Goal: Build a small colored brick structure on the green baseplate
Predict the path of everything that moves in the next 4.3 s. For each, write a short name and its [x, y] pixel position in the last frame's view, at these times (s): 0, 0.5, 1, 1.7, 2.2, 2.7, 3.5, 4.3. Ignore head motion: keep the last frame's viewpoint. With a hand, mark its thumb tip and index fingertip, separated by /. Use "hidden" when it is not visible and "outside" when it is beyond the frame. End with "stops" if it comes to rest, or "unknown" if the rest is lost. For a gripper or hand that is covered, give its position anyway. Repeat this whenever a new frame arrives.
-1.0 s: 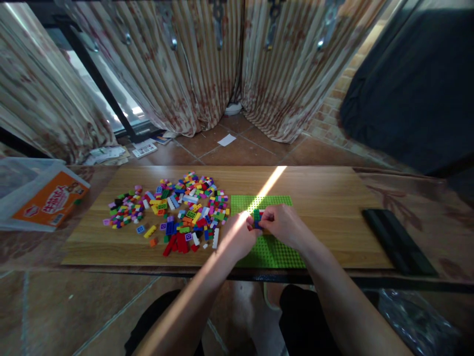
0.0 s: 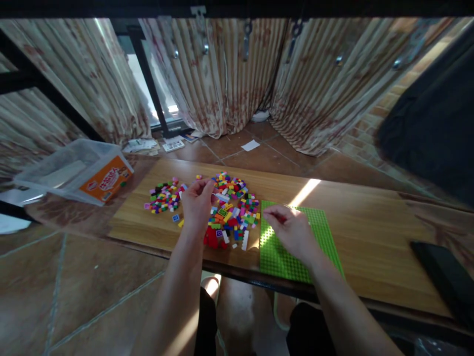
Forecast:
left hand: [216, 182]/[216, 186] [207, 179]/[207, 185] [214, 181]/[212, 185] [205, 197]/[209, 195] [214, 197]/[219, 193] [219, 194]/[219, 188] [207, 195]/[212, 194] [249, 198]/[251, 203]
right hand: [266, 215]/[262, 216] [233, 226]/[228, 222] [237, 228]/[232, 222] [253, 217]/[246, 215] [260, 213]/[254, 212] [260, 214]/[255, 214] [258, 215]/[253, 216] [284, 208]/[279, 207]

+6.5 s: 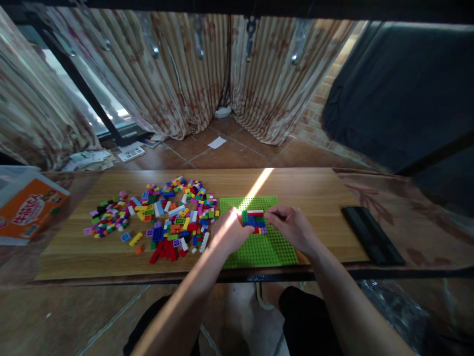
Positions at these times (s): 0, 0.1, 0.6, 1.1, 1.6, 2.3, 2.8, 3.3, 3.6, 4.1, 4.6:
red brick: hidden hidden hidden hidden hidden [259, 202] [265, 212] [259, 216] stops
left hand: [253, 229]/[241, 222] [253, 229]/[241, 223] [214, 197]/[215, 204] [134, 193]/[138, 201] [154, 195]/[154, 198] [211, 204]/[212, 205] [234, 216]/[234, 217] [234, 216]/[235, 217] [238, 216]/[239, 218] [242, 216]/[242, 216] [242, 217]/[242, 214]
right hand: [266, 215]/[265, 222] [262, 214]/[262, 220] [244, 202]/[244, 208] [201, 228]/[199, 227] [191, 233]/[189, 230] [259, 205]/[256, 206] [267, 215]/[263, 216] [261, 221]/[260, 219] [261, 220]/[259, 220] [269, 207]/[270, 212] [265, 210]/[266, 214]

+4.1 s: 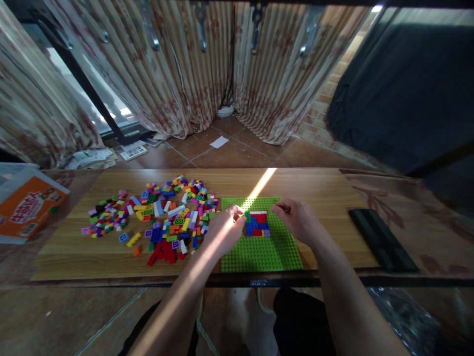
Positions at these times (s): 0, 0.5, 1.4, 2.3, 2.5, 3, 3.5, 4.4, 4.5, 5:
red brick: [261, 219] [261, 219] [262, 218] [260, 219] [260, 219] [261, 218] [260, 221] [236, 221] [232, 221] [191, 228]
left hand: [244, 218]/[244, 217] [244, 218]/[244, 215] [256, 224]/[261, 223] [253, 224]/[257, 223] [253, 224]/[257, 223] [253, 225]/[258, 223] [253, 226]/[257, 224] [217, 211]/[222, 212] [195, 205]/[201, 205] [166, 197]/[160, 190]
right hand: [273, 209]/[274, 214] [268, 212]/[269, 216] [264, 224]/[264, 226] stops

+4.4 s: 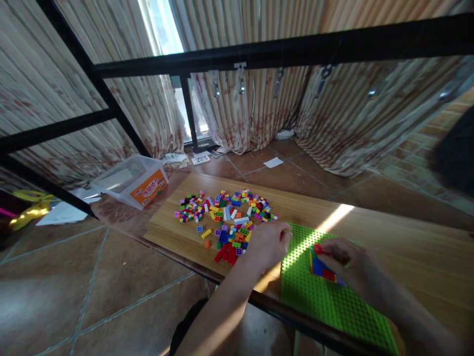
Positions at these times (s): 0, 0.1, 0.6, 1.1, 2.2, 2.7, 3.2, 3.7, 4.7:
red brick: [304, 248] [301, 247] [256, 239] hidden hidden hidden hidden hidden hidden
dark blue brick: hidden hidden hidden hidden [321, 239] [359, 250] [337, 258] [337, 262] [337, 262]
left hand: [287, 232]/[291, 234] [266, 219]/[270, 221] [237, 204]/[233, 196] [239, 203]/[235, 198] [320, 238]/[318, 238] [333, 239]/[327, 243] [321, 246]/[319, 248] [319, 248]/[317, 247] [326, 253]/[314, 242]

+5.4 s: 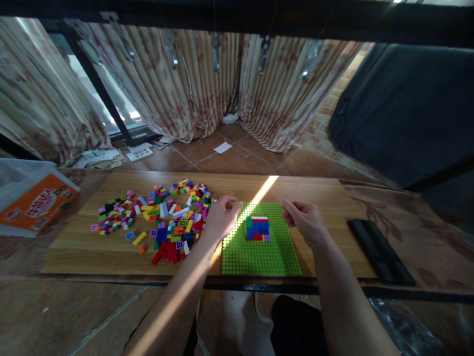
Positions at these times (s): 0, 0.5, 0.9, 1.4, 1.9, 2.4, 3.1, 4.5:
left hand: [240, 204]/[238, 204] [181, 198]/[185, 197] [163, 211]/[170, 209] [151, 210]/[157, 208] [138, 214]/[144, 215] [149, 218]/[151, 205] [158, 215]/[161, 208] [158, 208]/[161, 195]
right hand: [281, 201]/[283, 212] [270, 201]/[271, 210] [256, 204]/[257, 211] [249, 207]/[250, 211] [249, 206]/[250, 212] [248, 207]/[248, 211] [248, 207]/[248, 212] [250, 208]/[251, 215]

